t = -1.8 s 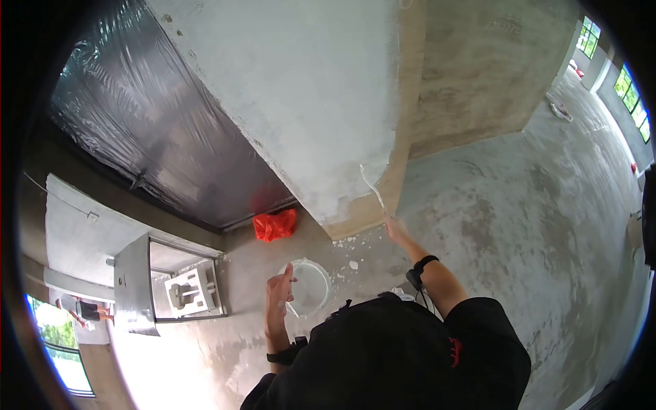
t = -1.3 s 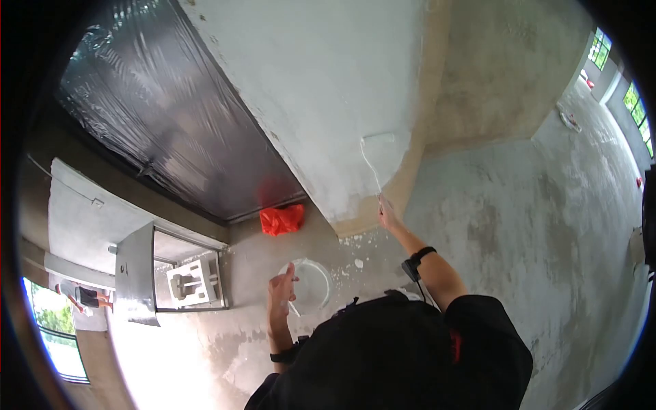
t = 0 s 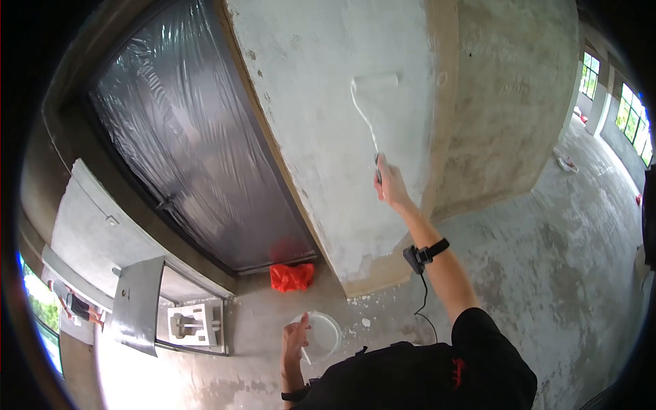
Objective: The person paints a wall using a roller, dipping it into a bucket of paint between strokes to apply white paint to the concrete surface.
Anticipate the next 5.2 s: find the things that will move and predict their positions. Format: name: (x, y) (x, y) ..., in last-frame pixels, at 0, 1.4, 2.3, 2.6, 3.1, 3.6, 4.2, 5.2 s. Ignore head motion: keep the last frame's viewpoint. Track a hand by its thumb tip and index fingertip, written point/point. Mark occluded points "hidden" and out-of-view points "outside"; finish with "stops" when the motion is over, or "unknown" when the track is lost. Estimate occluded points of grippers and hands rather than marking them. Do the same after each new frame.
white paint roller: (368, 121) (378, 255) (383, 91) (370, 21) outside outside (375, 132) (390, 256)
white paint bucket: (317, 337) (311, 359) (312, 352) (306, 347) (286, 336) (284, 333) (284, 351) (300, 355)
left hand: (304, 315)/(309, 331) (291, 342)/(298, 355) (297, 334)/(305, 347) (294, 340)/(296, 335) (275, 338)/(284, 341) (269, 336)/(282, 341) (268, 332)/(280, 343) (278, 339)/(285, 352)
right hand: (384, 155)/(382, 182) (383, 268)/(382, 283) (403, 124)/(404, 152) (396, 59)/(406, 74) outside outside (385, 177)/(396, 180) (391, 277)/(397, 278)

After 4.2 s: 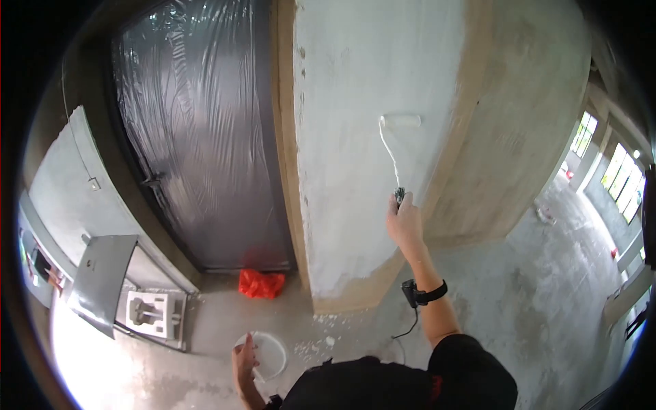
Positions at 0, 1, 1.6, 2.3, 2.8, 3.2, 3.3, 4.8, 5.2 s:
white paint roller: (393, 157) (370, 278) (411, 233) (463, 89) (477, 26) (462, 87) (449, 126) (442, 101) (451, 18)
white paint bucket: (261, 357) (277, 363) (314, 355) (311, 346) (302, 332) (313, 327) (317, 331) (332, 336) (320, 320)
left hand: (247, 335)/(257, 348) (257, 343)/(261, 358) (294, 336)/(296, 350) (305, 325)/(306, 339) (297, 308)/(298, 323) (309, 305)/(306, 320) (313, 306)/(311, 321) (326, 316)/(323, 330) (314, 322)/(313, 322)
right hand: (393, 199)/(402, 204) (369, 298)/(374, 300) (415, 258)/(413, 267) (465, 116)/(459, 130) (482, 41)/(471, 55) (466, 122)/(457, 133) (451, 161)/(444, 174) (446, 137)/(441, 152) (454, 49)/(447, 62)

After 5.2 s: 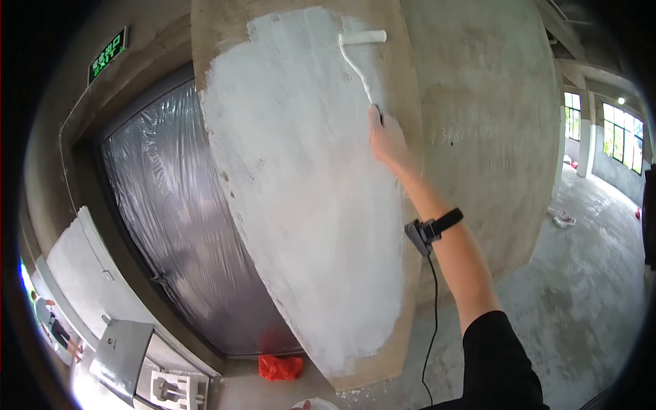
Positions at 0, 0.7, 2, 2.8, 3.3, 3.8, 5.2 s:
white paint roller: (360, 74) hidden (392, 354) (399, 304) (399, 182) (365, 50) (399, 321)
white paint bucket: (316, 405) hidden outside outside outside (316, 402) outside

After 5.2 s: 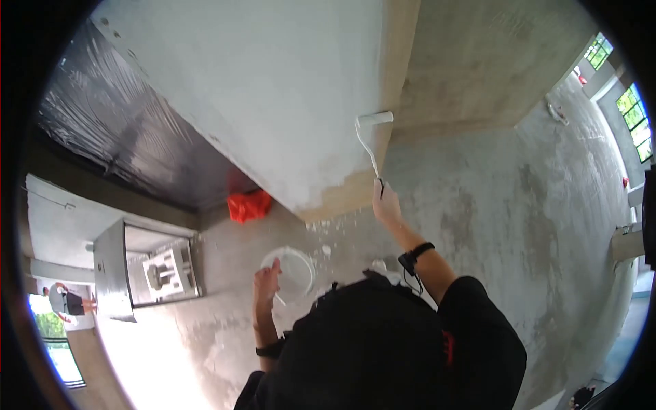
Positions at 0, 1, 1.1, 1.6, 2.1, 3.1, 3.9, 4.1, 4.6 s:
white paint roller: (369, 151) (344, 203) (340, 198) (347, 177) (357, 153) (341, 193) (381, 109) (386, 58) hidden
white paint bucket: (289, 276) (295, 290) (296, 290) (290, 281) (278, 275) (262, 296) (277, 269) (277, 271) (275, 274)
left hand: (277, 261)/(279, 275) (283, 282)/(289, 297) (283, 282)/(289, 297) (284, 273)/(287, 290) (277, 262)/(278, 281) (260, 288)/(266, 305) (272, 258)/(273, 274) (273, 255)/(274, 270) (268, 254)/(270, 268)
right hand: (378, 181)/(379, 190) (350, 213)/(356, 225) (342, 211)/(350, 221) (359, 192)/(364, 209) (377, 172)/(382, 192) (352, 201)/(358, 212) (396, 169)/(398, 155) (399, 124)/(401, 118) outside

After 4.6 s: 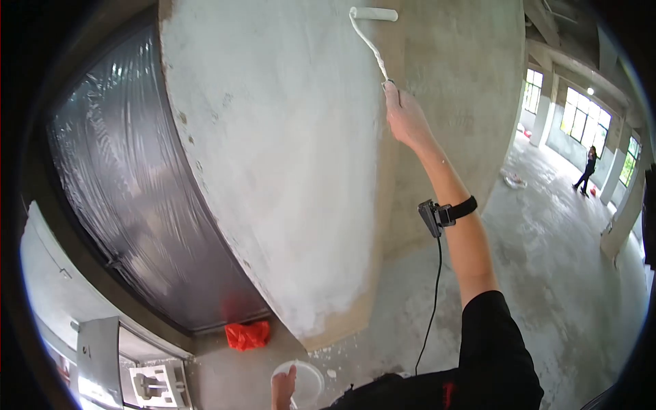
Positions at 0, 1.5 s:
white paint roller: (373, 49) (370, 239)
left hand: (293, 367)/(293, 380) (305, 369)/(303, 364)
right hand: (386, 91)/(386, 100) (383, 269)/(387, 275)

